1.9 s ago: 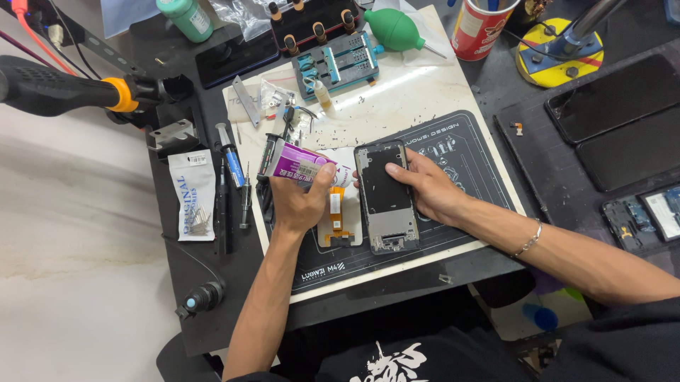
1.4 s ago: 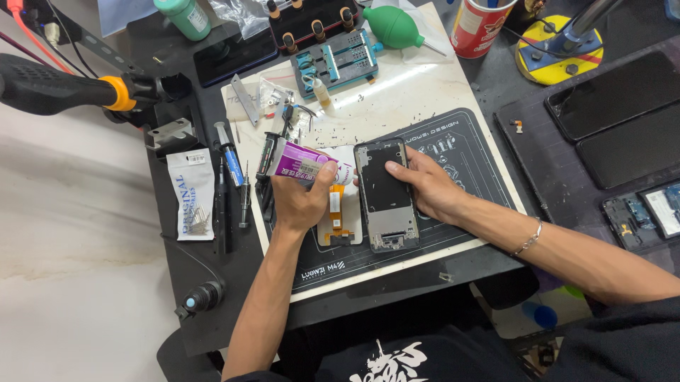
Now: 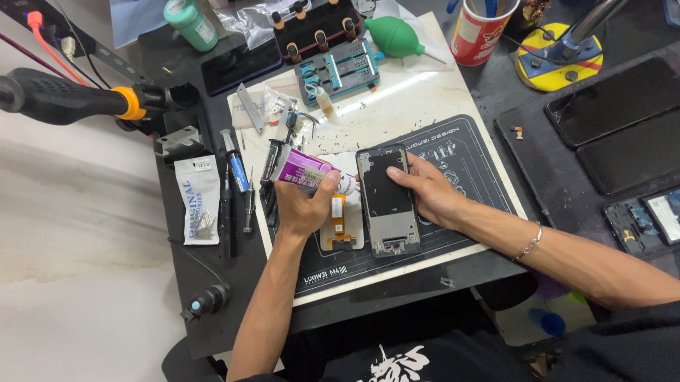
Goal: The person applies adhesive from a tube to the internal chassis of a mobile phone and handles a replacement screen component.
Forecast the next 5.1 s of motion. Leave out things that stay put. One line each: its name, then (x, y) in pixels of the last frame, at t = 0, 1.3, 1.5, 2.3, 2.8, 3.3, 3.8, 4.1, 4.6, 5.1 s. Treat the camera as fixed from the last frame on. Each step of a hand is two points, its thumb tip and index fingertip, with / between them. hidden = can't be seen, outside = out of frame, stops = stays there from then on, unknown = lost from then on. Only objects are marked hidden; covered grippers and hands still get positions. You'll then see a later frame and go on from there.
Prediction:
left hand: (333, 172)/(333, 173) (336, 174)/(336, 175) (336, 174)/(336, 175) (339, 175)/(338, 175) (338, 175)/(340, 176) (340, 178)/(340, 177) stops
right hand: (390, 169)/(376, 161) (391, 167)/(378, 160) (392, 166)/(378, 159) (393, 165)/(378, 155) (393, 164)/(380, 154) (393, 162)/(378, 152) (395, 161)/(380, 153) (395, 161)/(379, 153) (397, 159)/(380, 152) (398, 157)/(380, 152)

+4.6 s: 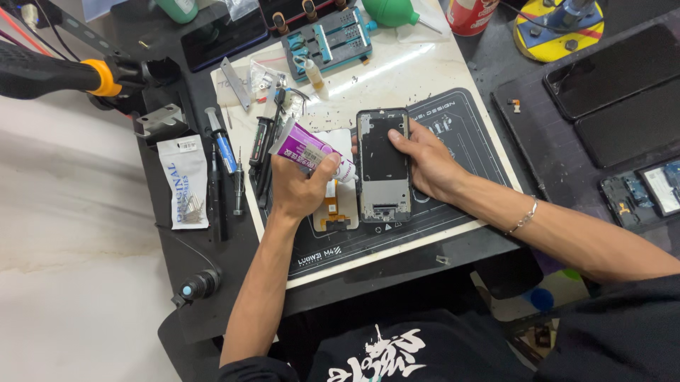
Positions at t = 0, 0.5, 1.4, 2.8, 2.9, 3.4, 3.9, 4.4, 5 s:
left hand: (334, 154)/(337, 146) (335, 157)/(336, 154) (336, 161)/(339, 157) (336, 170)/(336, 164) (336, 167)/(336, 161) (336, 170)/(338, 163) stops

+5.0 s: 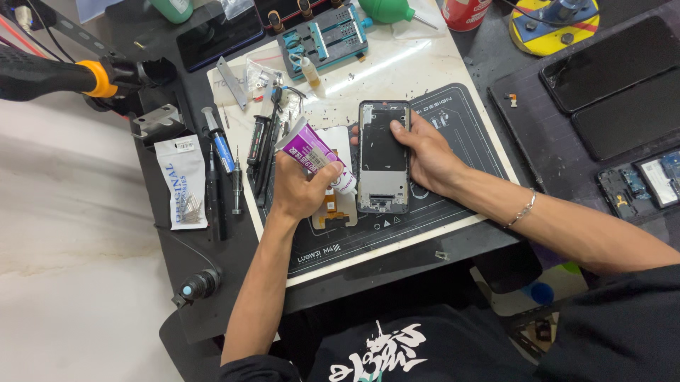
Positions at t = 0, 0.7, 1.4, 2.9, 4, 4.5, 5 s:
purple and white adhesive tube: (316, 155) (317, 157) (318, 160) (321, 161) (324, 162) (329, 164) (323, 162)
left hand: (335, 166)/(336, 161) (337, 169)/(336, 164) (337, 171)/(338, 166) (341, 175)/(346, 149) (346, 177)/(351, 141) stops

